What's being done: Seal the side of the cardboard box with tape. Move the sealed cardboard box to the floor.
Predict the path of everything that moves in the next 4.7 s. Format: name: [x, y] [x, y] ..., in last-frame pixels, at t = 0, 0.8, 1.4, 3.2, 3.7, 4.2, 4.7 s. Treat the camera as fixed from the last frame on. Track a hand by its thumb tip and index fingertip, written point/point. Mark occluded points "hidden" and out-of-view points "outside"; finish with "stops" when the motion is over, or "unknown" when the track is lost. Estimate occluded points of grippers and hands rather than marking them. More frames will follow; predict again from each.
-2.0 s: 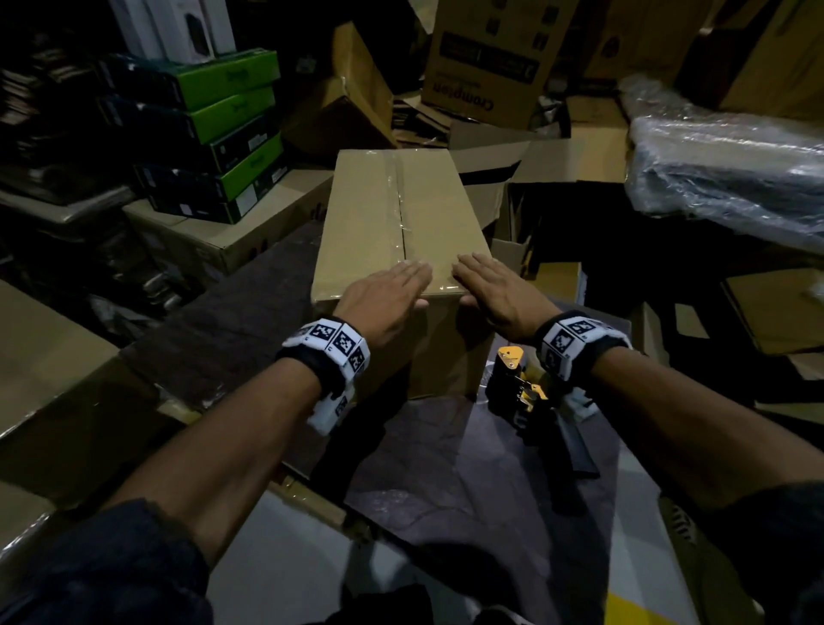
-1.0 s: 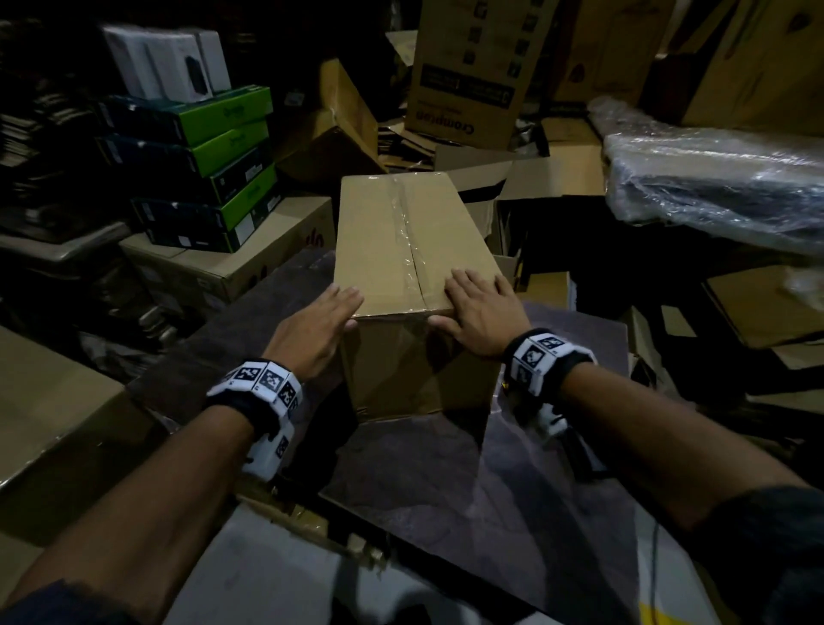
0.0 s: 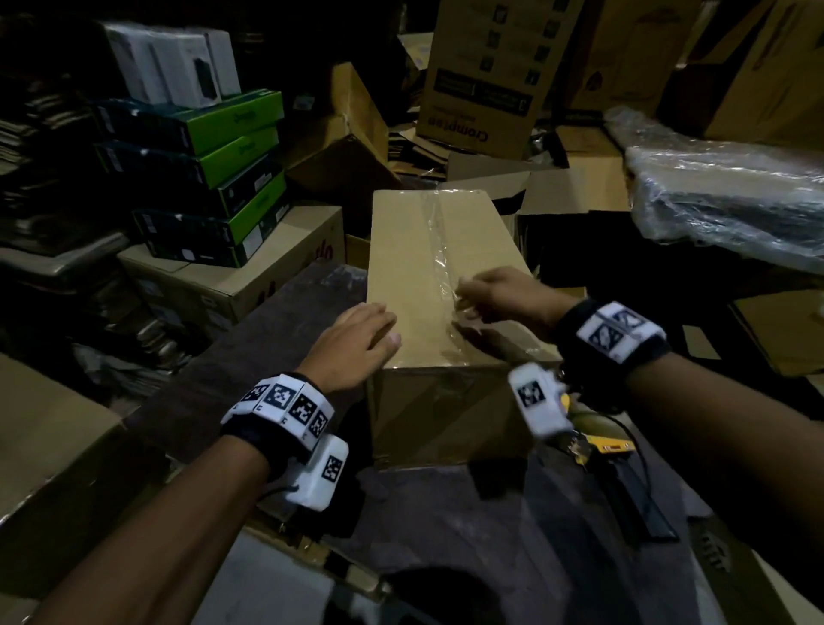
brown cardboard box with clear tape: [444, 316] [443, 298] [443, 298] [398, 324] [198, 584] outside outside
left hand: [398, 335]/[393, 312] [386, 307]/[395, 284] [380, 301]/[384, 283] [336, 299]/[311, 304] outside unknown
right hand: [460, 274]/[455, 297] [430, 202]/[428, 215] [444, 237]/[441, 248] [428, 298]/[442, 290] [263, 524]/[299, 453] outside outside

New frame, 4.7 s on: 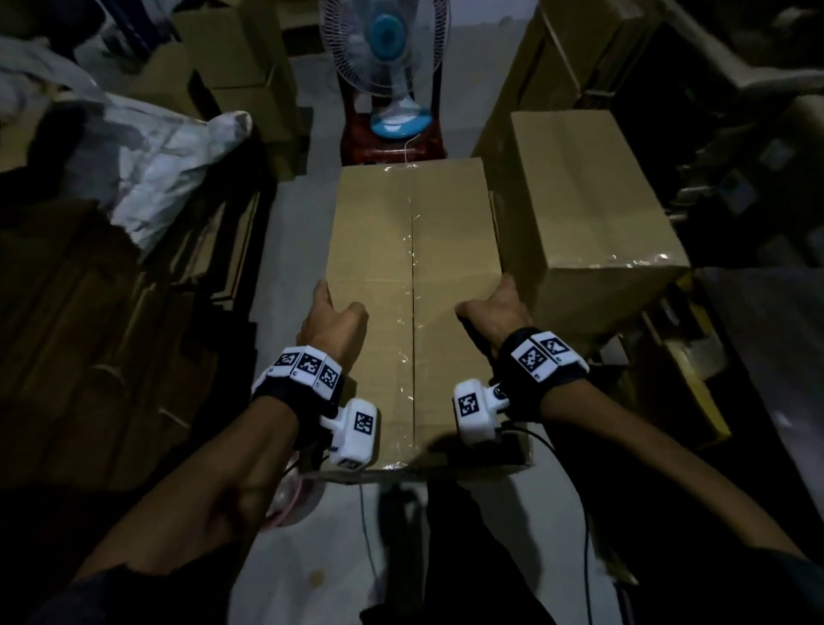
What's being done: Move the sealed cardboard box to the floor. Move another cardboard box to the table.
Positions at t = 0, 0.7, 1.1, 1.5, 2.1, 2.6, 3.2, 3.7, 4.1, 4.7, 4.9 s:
brown cardboard box with clear tape: [412, 316] [443, 232] [442, 229] [455, 244] stops
left hand: [362, 306]/[331, 280] [424, 197]/[403, 178] [422, 208]/[412, 188] [475, 285]/[476, 261] outside unknown
right hand: [464, 304]/[500, 281] [474, 193]/[490, 176] [481, 201]/[492, 191] [529, 320]/[540, 320] outside unknown

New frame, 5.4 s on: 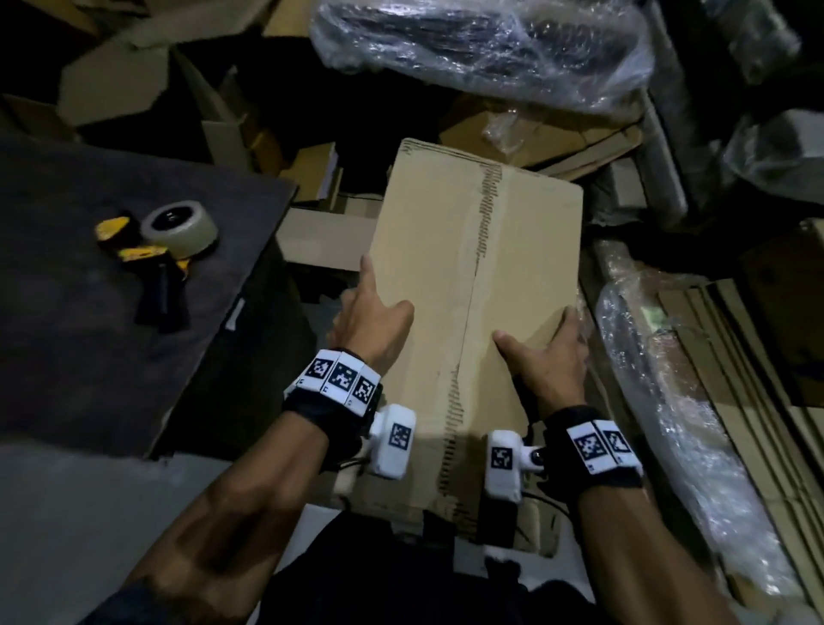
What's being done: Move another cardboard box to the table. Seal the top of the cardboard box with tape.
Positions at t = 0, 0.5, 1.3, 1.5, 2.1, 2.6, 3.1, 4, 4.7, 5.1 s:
cardboard box with torn seam: [466, 335] [282, 588] outside outside outside outside outside outside outside outside
yellow and black tape dispenser: [160, 254] [160, 254] [160, 254] [160, 254] [160, 254] [160, 254] [160, 254] [155, 251] outside outside
left hand: [405, 301]/[360, 252] [86, 533]/outside outside outside outside outside outside outside outside outside
right hand: [503, 332]/[577, 308] [349, 513]/[466, 406] outside outside outside outside outside [121, 303]/[145, 301] outside outside

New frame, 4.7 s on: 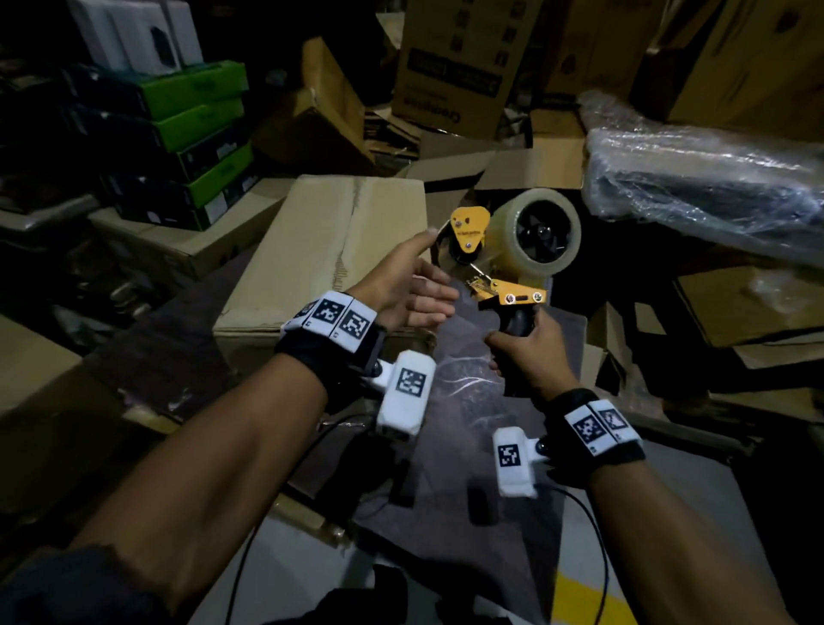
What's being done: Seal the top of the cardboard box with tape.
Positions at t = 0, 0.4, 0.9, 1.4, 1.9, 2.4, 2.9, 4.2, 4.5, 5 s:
yellow and black tape dispenser: [509, 262] [478, 241] [463, 240] [455, 243] [460, 244] [473, 253] [487, 250] [346, 152] [342, 158] [318, 166]
left hand: [437, 230]/[448, 280] [415, 260]/[430, 277] [399, 272]/[418, 286] [385, 270]/[410, 298] [397, 285]/[399, 298] [407, 298]/[407, 308] [348, 302]/[347, 307] [312, 177]/[305, 181] [309, 181]/[301, 190] [281, 193]/[271, 200]
right hand: [489, 336]/[499, 318] [463, 310]/[474, 307] [455, 312]/[464, 309] [450, 313]/[462, 309] [458, 313]/[467, 309] [470, 323]/[477, 320] [487, 319]/[484, 312] [361, 196]/[364, 199] [354, 202]/[361, 208] [337, 217]/[351, 224]

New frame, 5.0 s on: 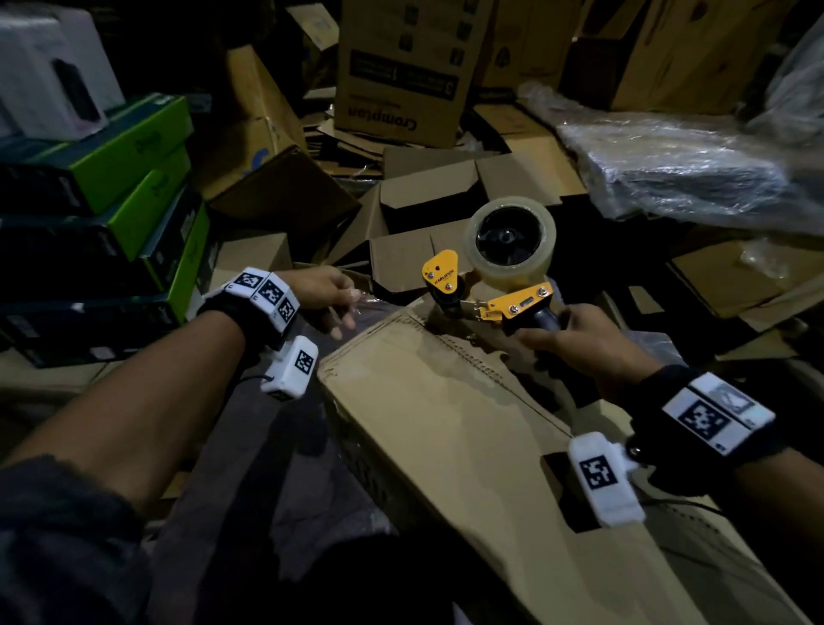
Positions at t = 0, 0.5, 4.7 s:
cardboard box with torn seam: [515, 457] [515, 457] [561, 507]
yellow and black tape dispenser: [496, 274] [490, 269] [764, 495]
left hand: [359, 295]/[350, 310] [388, 289]/[375, 301] [478, 362]/[446, 346]
right hand: [517, 335]/[530, 336] [507, 333]/[540, 322] outside

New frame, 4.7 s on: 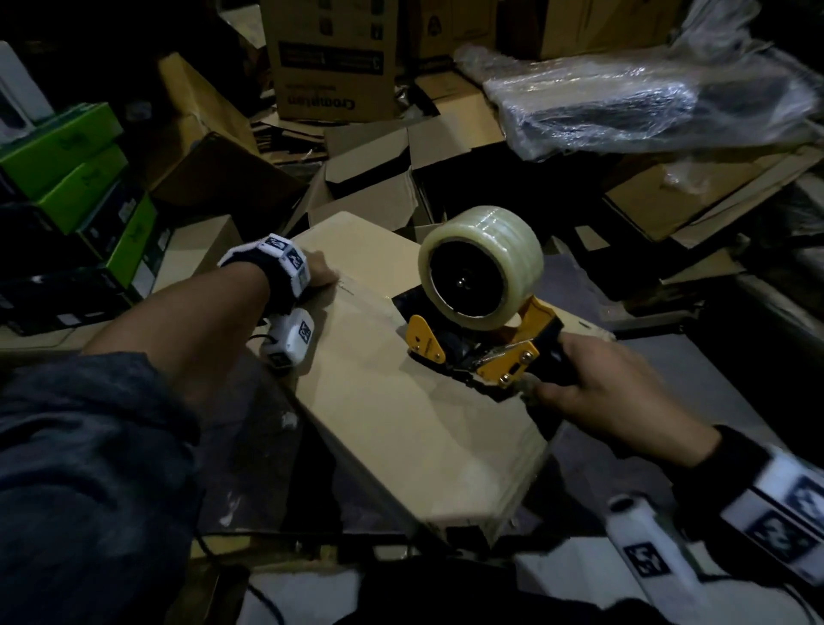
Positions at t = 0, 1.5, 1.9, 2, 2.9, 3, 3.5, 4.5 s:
cardboard box with torn seam: [412, 380] [412, 379] [424, 393] [426, 396] [432, 395] [442, 401] [444, 408] [446, 392]
yellow and black tape dispenser: [479, 312] [591, 372] [644, 413] [644, 399] [677, 471] [668, 465] [627, 440] [630, 476]
left hand: [331, 273]/[311, 267] [448, 380]/[423, 329] [444, 376]/[426, 330] [446, 377]/[426, 330] [452, 378]/[426, 331] [471, 389]/[450, 341] [518, 471]/[514, 388] [503, 432]/[497, 362]
right hand: [521, 386]/[551, 376] [641, 462]/[671, 461] [702, 522]/[735, 519] [710, 513]/[726, 499] [753, 590]/[768, 575] [734, 579]/[749, 565] [674, 542]/[687, 525] [665, 547]/[663, 532]

